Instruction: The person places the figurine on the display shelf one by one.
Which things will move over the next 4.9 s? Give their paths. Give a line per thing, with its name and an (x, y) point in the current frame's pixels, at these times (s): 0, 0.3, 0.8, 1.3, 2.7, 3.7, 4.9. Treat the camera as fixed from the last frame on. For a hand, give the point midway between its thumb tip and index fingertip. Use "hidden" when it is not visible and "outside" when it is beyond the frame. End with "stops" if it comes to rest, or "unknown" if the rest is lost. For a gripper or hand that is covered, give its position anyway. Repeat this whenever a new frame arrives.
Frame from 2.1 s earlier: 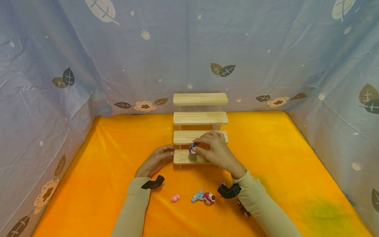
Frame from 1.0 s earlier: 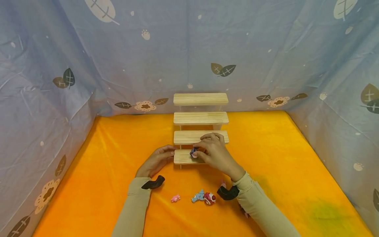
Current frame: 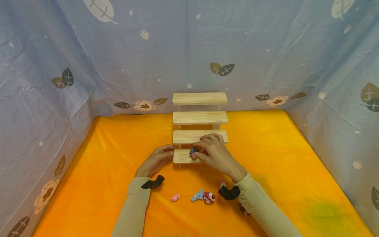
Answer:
black and blue toy person: hidden hidden (249, 191) (249, 191) (249, 191) (246, 181) (246, 176)
right hand: (194, 152) (199, 146) (223, 145) (233, 152) (245, 179) (245, 181) (248, 171)

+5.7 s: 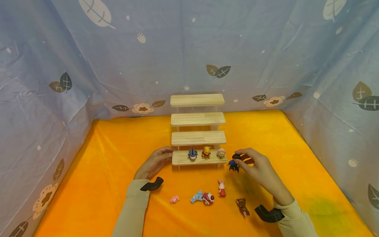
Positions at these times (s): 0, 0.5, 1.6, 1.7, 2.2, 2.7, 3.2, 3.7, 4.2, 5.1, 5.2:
black and blue toy person: (235, 163) (222, 150) (194, 139) (191, 139) (182, 142) (179, 147) (178, 150) (178, 152) stops
right hand: (237, 158) (224, 145) (194, 134) (191, 134) (182, 138) (178, 143) (177, 147) (176, 149) stops

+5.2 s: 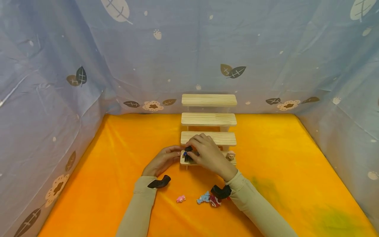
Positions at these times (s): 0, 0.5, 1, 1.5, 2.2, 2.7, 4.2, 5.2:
right hand: (187, 151) (187, 151) (187, 151) (191, 148) (215, 151) (217, 170) (215, 203) (215, 203)

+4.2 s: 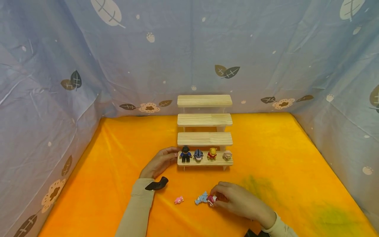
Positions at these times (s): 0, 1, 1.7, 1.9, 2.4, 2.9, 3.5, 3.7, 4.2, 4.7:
magenta bear figurine with white hat: (212, 200) (213, 200) (211, 193) (212, 191) (214, 183) (213, 184) (219, 172) (221, 169) (223, 153) (222, 145)
right hand: (212, 203) (212, 203) (212, 193) (212, 190) (216, 181) (217, 181) (222, 170) (222, 167) (225, 152) (225, 142)

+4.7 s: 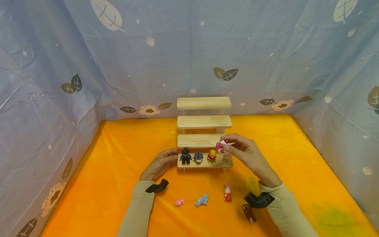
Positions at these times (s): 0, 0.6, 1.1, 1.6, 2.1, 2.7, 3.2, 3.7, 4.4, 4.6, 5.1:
magenta bear figurine with white hat: (221, 146) (225, 136) (223, 132) (222, 132) (223, 133) (222, 135) stops
right hand: (225, 144) (229, 132) (228, 130) (227, 129) (227, 129) (226, 131) (225, 132) (225, 133) (227, 133) (219, 143) (203, 162)

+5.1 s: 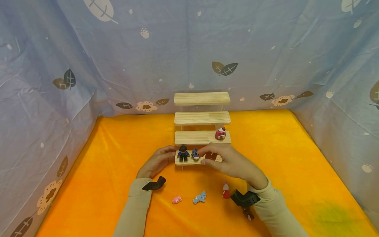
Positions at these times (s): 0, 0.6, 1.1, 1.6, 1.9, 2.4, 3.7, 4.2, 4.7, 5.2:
small light blue figurine: (197, 199) (197, 199) (197, 199) (197, 199) (197, 201) (197, 195) (194, 185) (196, 178) (198, 170) (199, 166)
right hand: (201, 160) (193, 183) (193, 197) (195, 203) (196, 202) (200, 200) (192, 190) (194, 182) (196, 173) (201, 168)

